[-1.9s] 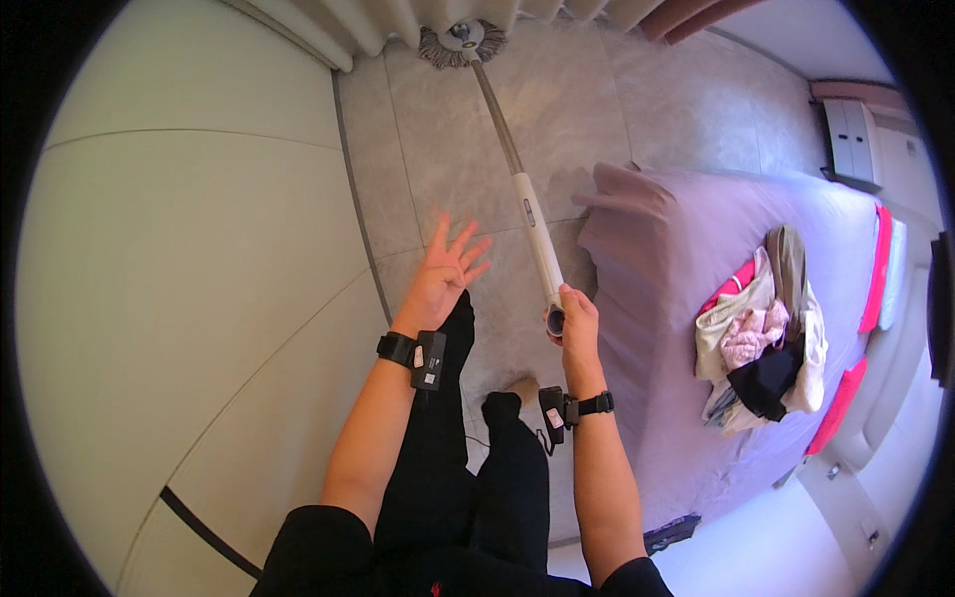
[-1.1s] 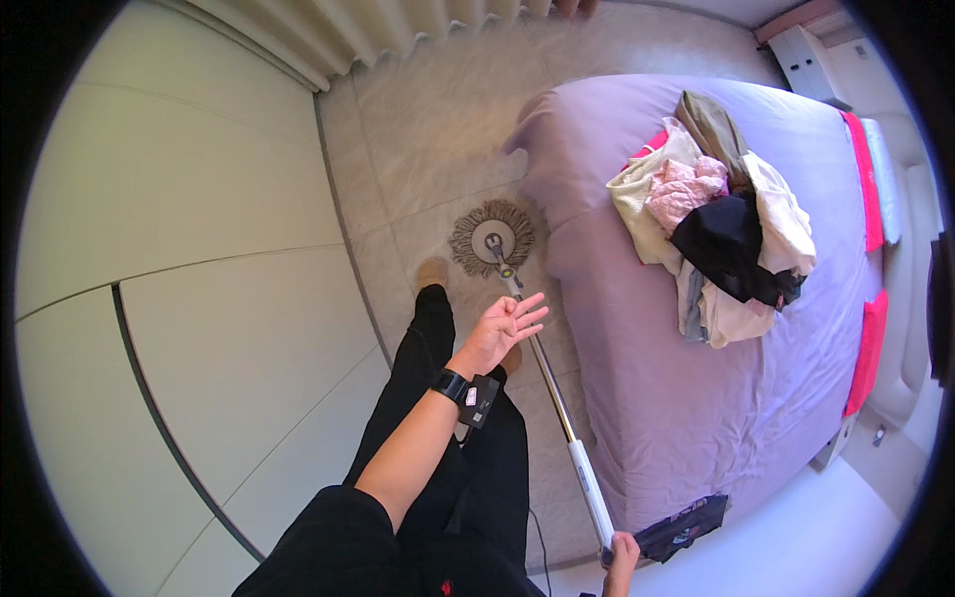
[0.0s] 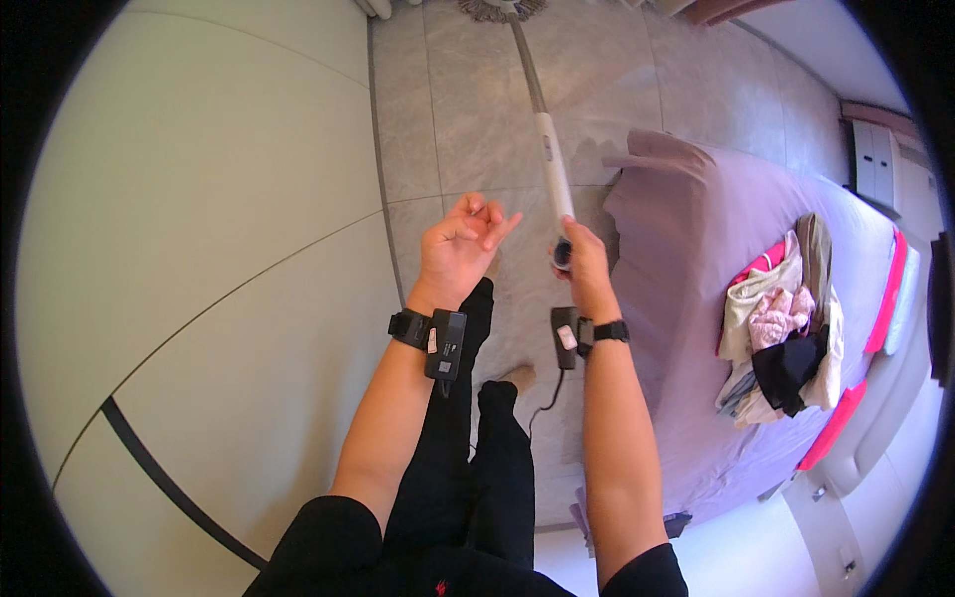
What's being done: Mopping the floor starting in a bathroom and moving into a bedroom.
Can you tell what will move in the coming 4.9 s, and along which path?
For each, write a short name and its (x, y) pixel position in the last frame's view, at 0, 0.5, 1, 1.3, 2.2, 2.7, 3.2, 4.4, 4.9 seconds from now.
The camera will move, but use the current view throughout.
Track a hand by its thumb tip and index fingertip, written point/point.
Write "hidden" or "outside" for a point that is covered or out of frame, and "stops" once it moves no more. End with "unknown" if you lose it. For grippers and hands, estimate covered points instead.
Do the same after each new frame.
spin mop with white and steel handle: (531, 72) (575, 267) (547, 419) (557, 358) (601, 291) (576, 479) (536, 309) (566, 477) (519, 427)
left hand: (476, 233)/(480, 211) (538, 406)/(544, 381) (572, 470)/(576, 469) (569, 477)/(584, 461) (608, 404)/(606, 391) (580, 554)/(581, 551) (557, 411)/(554, 409) (584, 562)/(586, 561) (556, 522)/(557, 518)
right hand: (571, 222)/(562, 237) (604, 435)/(595, 429) (564, 573)/(554, 574) (556, 540)/(550, 544) (604, 450)/(599, 442) outside (580, 492)/(572, 496) (603, 591)/(600, 587) (568, 559)/(566, 556)

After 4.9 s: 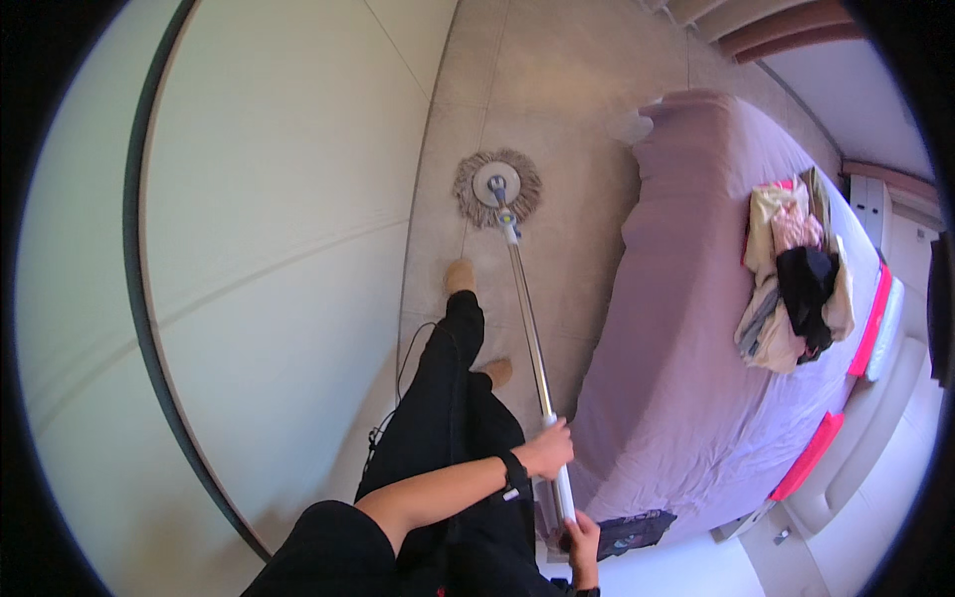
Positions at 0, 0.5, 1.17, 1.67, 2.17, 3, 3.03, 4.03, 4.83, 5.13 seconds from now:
spin mop with white and steel handle: (530, 321) (491, 101) outside (453, 173) (442, 428) (478, 176) (479, 176) (464, 391) (632, 224) (581, 391)
left hand: (553, 466)/(555, 462) (502, 274)/(495, 262) (465, 78)/(468, 115) (416, 360)/(426, 395) (442, 584)/(441, 587) (499, 319)/(493, 336) (499, 316)/(493, 332) (433, 548)/(427, 546) (568, 389)/(570, 379) (575, 504)/(590, 497)
right hand: (568, 519)/(563, 516) (518, 291)/(512, 290) (539, 88)/(532, 93) (480, 272)/(483, 272) (472, 465)/(475, 461) (474, 274)/(488, 256) (472, 266)/(486, 249) (437, 475)/(439, 481) (612, 357)/(602, 376) (550, 546)/(544, 552)

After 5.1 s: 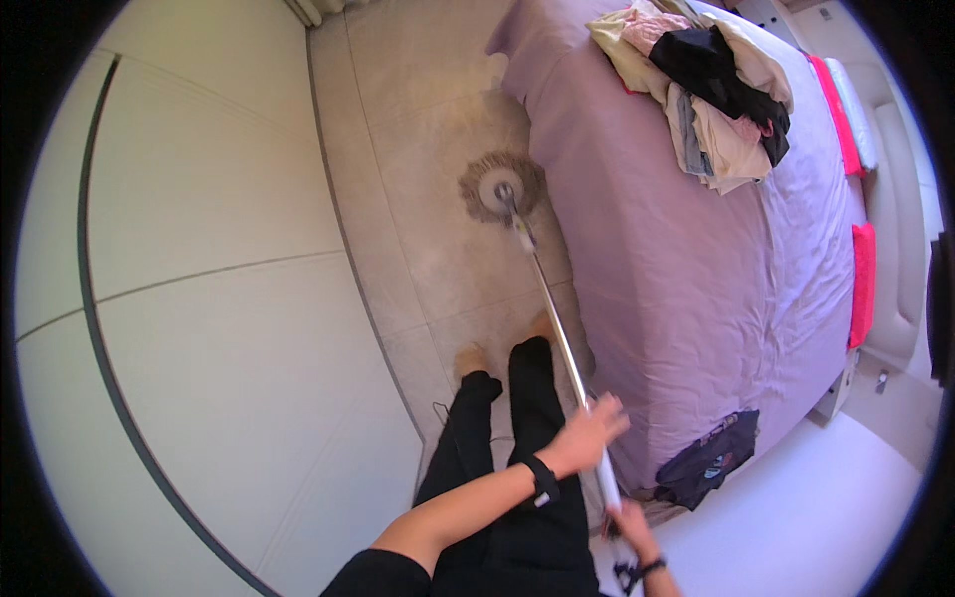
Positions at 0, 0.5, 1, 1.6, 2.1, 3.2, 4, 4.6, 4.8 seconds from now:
spin mop with white and steel handle: (555, 321) (572, 419) (560, 224) (589, 436) (567, 417) (516, 259) (587, 491) (547, 357) (577, 396)
left hand: (601, 440)/(615, 424) (588, 537)/(584, 538) (564, 299)/(579, 281) (618, 550)/(620, 551) (584, 527)/(584, 525) (562, 375)/(569, 362) (612, 592)/(612, 592) (558, 392)/(567, 377) (585, 428)/(594, 418)
right hand: (607, 506)/(606, 517) outside (581, 339)/(578, 328) (632, 574)/(629, 569) outside/(613, 594) (592, 415)/(586, 424) outside (573, 445)/(574, 444) (602, 475)/(605, 469)

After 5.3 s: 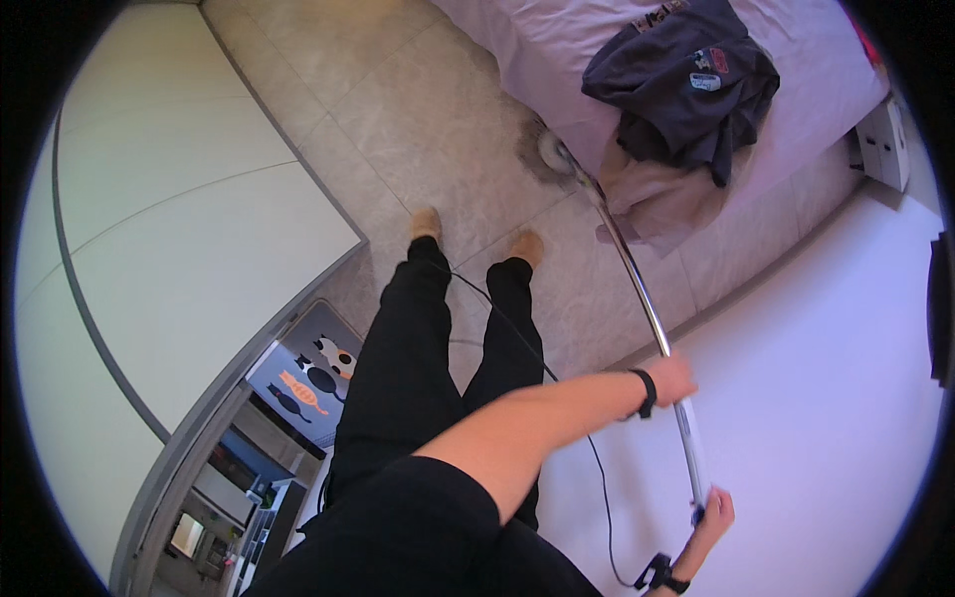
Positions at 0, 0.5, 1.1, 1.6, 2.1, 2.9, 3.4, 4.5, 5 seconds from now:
spin mop with white and steel handle: (633, 272) (530, 263) (326, 107) (552, 306) (558, 380) (354, 163) (581, 372) (363, 395) (579, 350)
left hand: (671, 391)/(673, 391) (589, 372)/(589, 375) (368, 158)/(372, 135) (617, 420)/(624, 418) (590, 486)/(592, 486) (415, 201)/(411, 181) (628, 461)/(632, 459) (435, 395)/(431, 388) (631, 441)/(636, 439)
right hand: (712, 492)/(707, 491) (655, 473)/(646, 473) (383, 210)/(400, 194) (675, 480)/(673, 479) (637, 570)/(635, 564) (450, 305)/(452, 302) (685, 545)/(684, 539) (480, 474)/(486, 467) (697, 538)/(695, 532)

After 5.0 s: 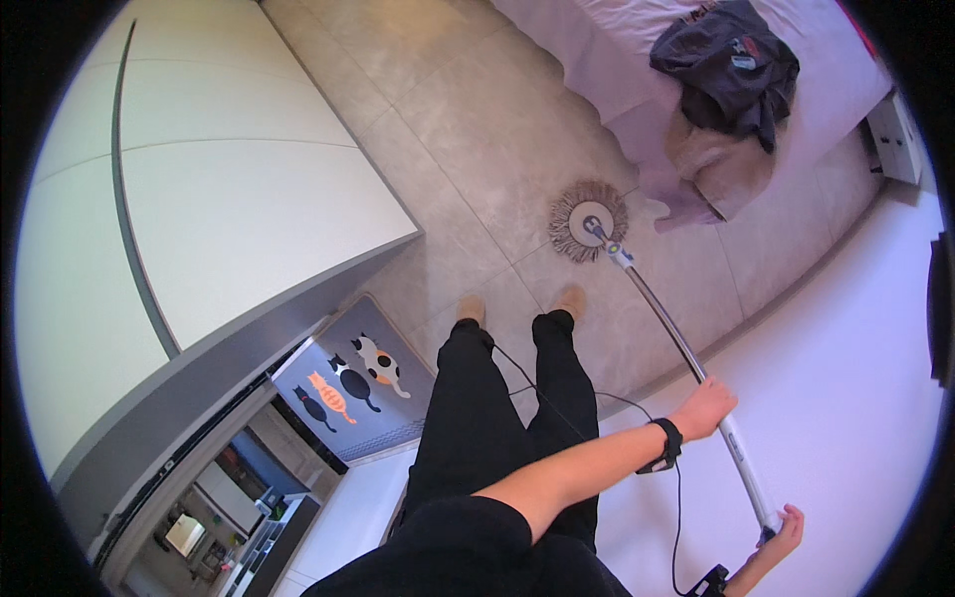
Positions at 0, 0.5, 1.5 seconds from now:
spin mop with white and steel handle: (664, 318) (538, 263) (458, 246)
left hand: (718, 413)/(724, 409) (604, 362)/(610, 359) (457, 310)/(475, 302)
right hand: (789, 513)/(786, 508) (719, 472)/(713, 466) (487, 443)/(501, 426)

